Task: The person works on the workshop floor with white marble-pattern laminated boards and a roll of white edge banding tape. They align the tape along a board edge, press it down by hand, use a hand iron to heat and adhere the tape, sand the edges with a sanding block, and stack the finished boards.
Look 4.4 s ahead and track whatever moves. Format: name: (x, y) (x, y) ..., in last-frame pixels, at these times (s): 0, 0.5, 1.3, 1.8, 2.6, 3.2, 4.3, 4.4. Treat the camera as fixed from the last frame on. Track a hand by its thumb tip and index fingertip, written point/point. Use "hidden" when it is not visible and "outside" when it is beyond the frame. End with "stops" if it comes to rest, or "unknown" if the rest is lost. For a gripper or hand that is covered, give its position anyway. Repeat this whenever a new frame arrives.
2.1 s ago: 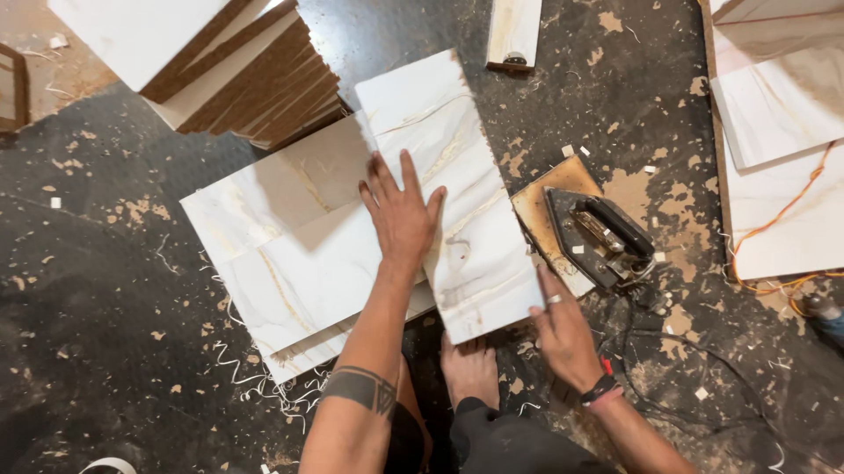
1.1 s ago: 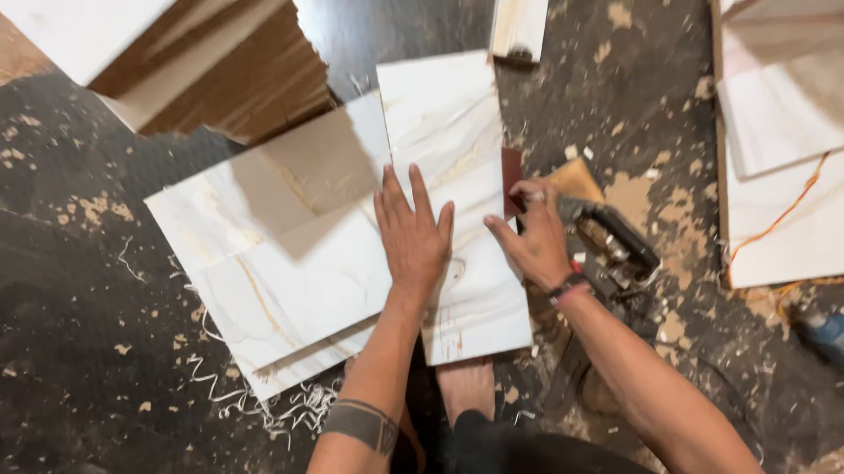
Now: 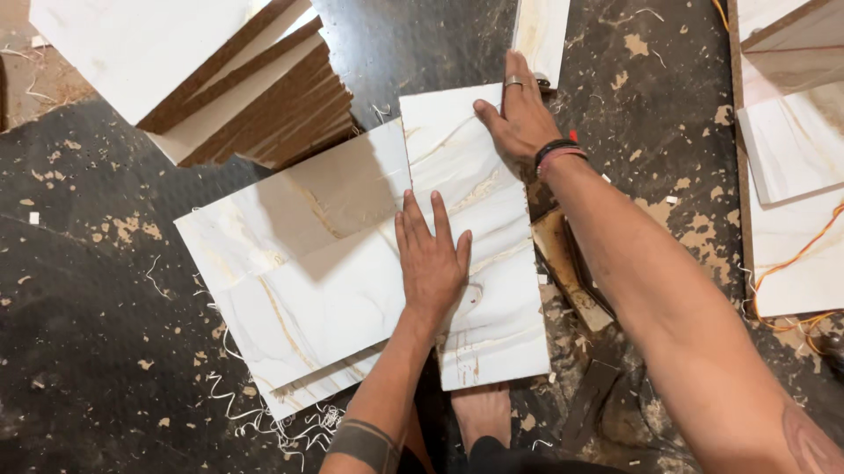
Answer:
narrow white marble-pattern board with grey veins: (473, 237) (480, 237) (490, 238) (486, 236) (477, 228) outside (784, 127) (784, 127)
narrow white marble-pattern board with gold veins: (330, 300) (330, 300) (330, 300) (330, 300) (330, 300) (330, 300) (371, 271) (369, 272)
reddish-brown sanding block: (512, 72) (520, 97) (461, 85) (546, 108) (562, 277) outside (650, 192) (545, 236)
left hand: (469, 234)/(432, 194) (474, 237)/(438, 196) (474, 232)/(441, 194) (471, 225)/(442, 188) (461, 216)/(437, 179) (504, 230)/(510, 206) (421, 234)/(404, 197) (429, 248)/(402, 196)
right hand: (477, 113)/(518, 61) (486, 133)/(522, 83) (447, 120)/(436, 88) (545, 109)/(548, 95) (535, 293)/(545, 251) outside (655, 203)/(627, 214) (546, 251)/(542, 218)

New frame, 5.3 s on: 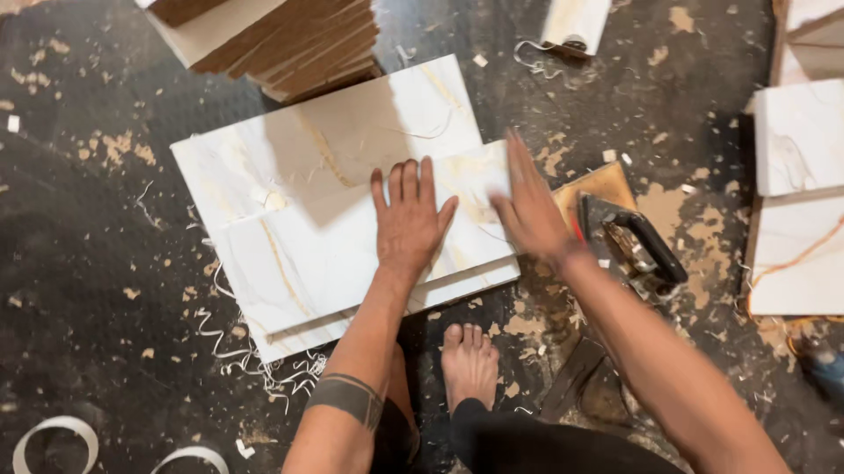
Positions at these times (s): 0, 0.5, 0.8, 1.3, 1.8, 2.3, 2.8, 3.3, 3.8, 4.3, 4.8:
narrow white marble-pattern board with gold veins: (376, 237) (376, 238) (384, 237) (394, 240) (400, 244) (481, 213) (476, 211) (476, 212) (475, 212) (477, 214) (454, 221)
reddish-brown sanding block: (516, 158) (508, 128) (526, 205) (544, 188) (548, 252) (545, 297) (512, 90) (542, 329) (513, 59) (530, 196) (564, 101)
left hand: (458, 201)/(426, 160) (454, 201)/(429, 162) (454, 204)/(433, 165) (482, 233)/(481, 197) (388, 233)/(349, 209) (472, 181)/(452, 140) (460, 214)/(438, 172) (458, 206)/(433, 169) (456, 210)/(434, 173) (456, 215)/(437, 176) (444, 203)/(443, 162)
right hand: (491, 193)/(510, 138) (485, 168)/(511, 115) (496, 235)/(519, 181) (524, 210)/(543, 169) (536, 268)/(552, 231) (522, 317)/(546, 279) (473, 128)/(509, 62) (507, 358)/(538, 299) (466, 100)/(513, 35) (493, 224)/(530, 170) (521, 128)/(563, 77)

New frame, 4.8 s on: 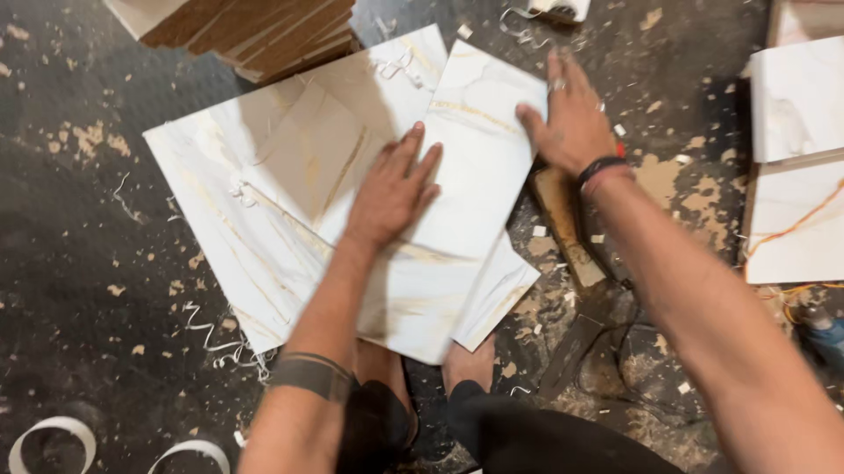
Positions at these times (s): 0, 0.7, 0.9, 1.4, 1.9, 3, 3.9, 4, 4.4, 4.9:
narrow white marble-pattern board with gold veins: (446, 201) (357, 219) (353, 219) (355, 220) (361, 220) (437, 226) (448, 219) (448, 219) (447, 217) (430, 208)
reddish-brown sanding block: (557, 72) (504, 136) (500, 194) (507, 213) (497, 116) (504, 151) (288, 204) (268, 203) (552, 126) (567, 103)
left hand: (436, 185)/(433, 142) (414, 187)/(410, 147) (411, 179)/(407, 143) (414, 183)/(412, 146) (411, 189)/(415, 149) (500, 277)/(500, 233) (515, 265)/(526, 219) (509, 270)/(523, 224) (506, 266)/(522, 220) (280, 182)/(234, 175)
right hand: (513, 102)/(555, 47) (464, 172)/(502, 116) (463, 233)/(498, 168) (461, 249)/(504, 185) (483, 134)/(490, 87) (488, 195)/(486, 164) (293, 233)/(265, 199) (273, 236)/(243, 197) (546, 147)/(542, 109) (537, 116)/(561, 72)

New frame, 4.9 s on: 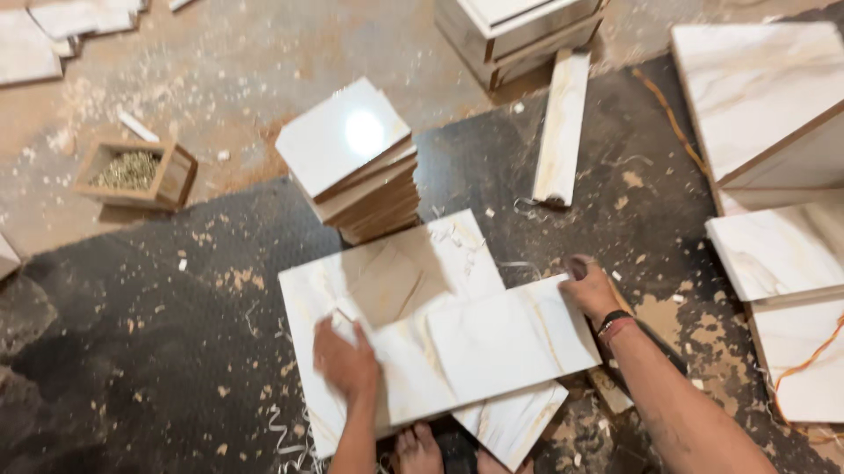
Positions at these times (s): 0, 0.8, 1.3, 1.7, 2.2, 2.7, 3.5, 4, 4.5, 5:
narrow white marble-pattern board with gold veins: (472, 350) (553, 397) (769, 343) (839, 264) (766, 279) stops
narrow white marble-pattern board with grey and gold veins: (512, 419) (512, 419) (512, 419) (512, 419) (450, 348) (432, 302) (431, 309) (435, 313) (442, 335) (467, 302)
reddish-brown sanding block: (576, 269) (715, 385) outside (806, 364) (645, 370) (540, 314) (540, 343) (545, 358) (552, 326) (552, 407)
left hand: (358, 323)/(327, 317) (415, 269)/(409, 263) (418, 265)/(412, 256) (434, 286)/(430, 278) (485, 418)/(506, 342) (503, 325)/(472, 265) (506, 334)/(482, 278) (509, 341)/(485, 282) (519, 393)/(521, 324) (482, 326)/(454, 292)
right hand: (553, 278)/(569, 248) (708, 404)/(696, 367) outside outside (650, 370)/(637, 375) (531, 332)/(546, 296) (513, 366)/(537, 318) (514, 380)/(542, 330) (530, 353)/(548, 307) (533, 437)/(554, 389)

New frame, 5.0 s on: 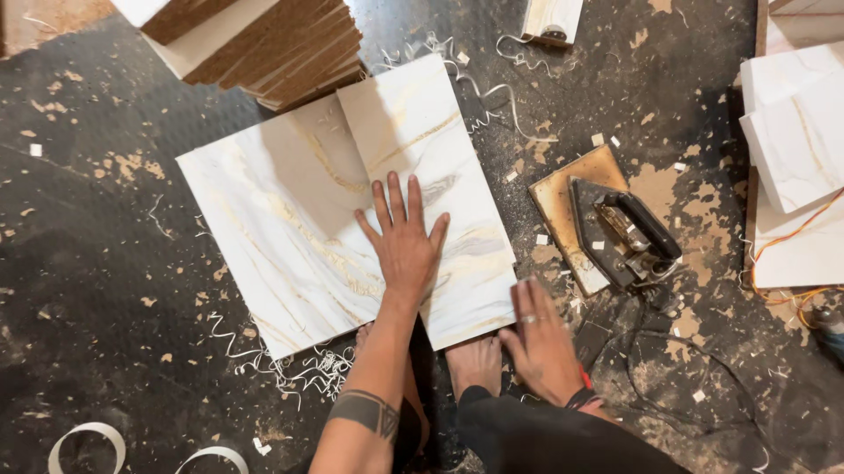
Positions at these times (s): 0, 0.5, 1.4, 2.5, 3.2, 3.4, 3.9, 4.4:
narrow white marble-pattern board with grey and gold veins: (427, 201) (432, 199) (452, 217) (452, 218) (429, 199) (418, 181) (420, 195) (370, 174)
reddish-brown sanding block: (524, 298) (453, 97) (509, 215) (503, 78) (537, 82) (541, 104) (531, 126) (517, 170)
left hand: (448, 216)/(413, 175) (454, 230)/(432, 188) (472, 251)/(458, 211) (460, 207)/(424, 167) (452, 115)/(445, 66) (456, 100)/(453, 55) (461, 182)/(431, 139) (445, 151)/(428, 106)
right hand: (502, 328)/(527, 280) (423, 142)/(455, 74) (484, 261)/(506, 197) (472, 100)/(496, 50) (502, 105)/(538, 62) (509, 131)/(547, 92) (516, 161)/(533, 110) (488, 191)/(522, 149)

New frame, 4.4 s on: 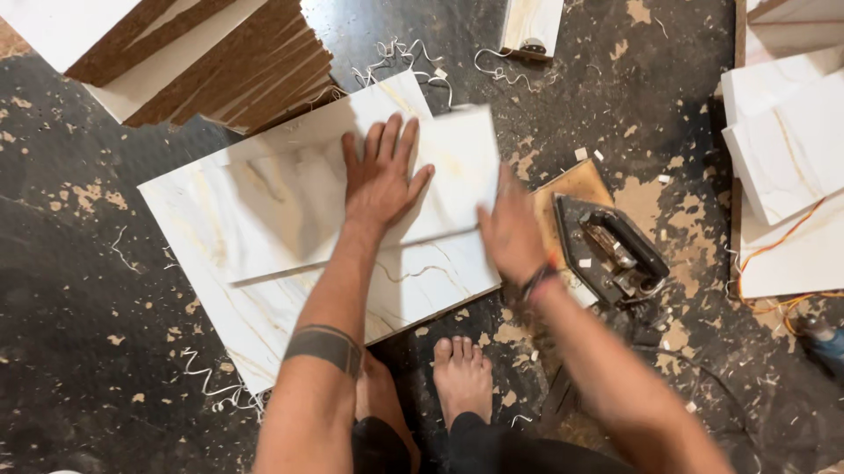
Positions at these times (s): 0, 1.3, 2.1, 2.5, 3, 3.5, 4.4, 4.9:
narrow white marble-pattern board with grey and gold veins: (356, 195) (379, 259) (414, 245) (417, 242) (413, 247) (417, 245) (416, 245) (412, 238)
reddish-brown sanding block: (508, 184) (492, 147) (434, 180) (366, 207) (295, 243) (252, 262) (445, 179) (533, 136)
left hand: (433, 167)/(415, 121) (470, 285)/(459, 229) (460, 288)/(449, 240) (463, 280)/(454, 233) (459, 284)/(449, 230) (466, 291)/(456, 234) (459, 284)/(456, 230) (307, 232)/(255, 223)
right hand: (479, 207)/(512, 163) (487, 175)/(486, 130) (426, 217)/(415, 184) (355, 243)/(350, 211) (288, 279)/(282, 243) (238, 297)/(223, 248) (420, 212)/(423, 199) (513, 131)/(532, 116)

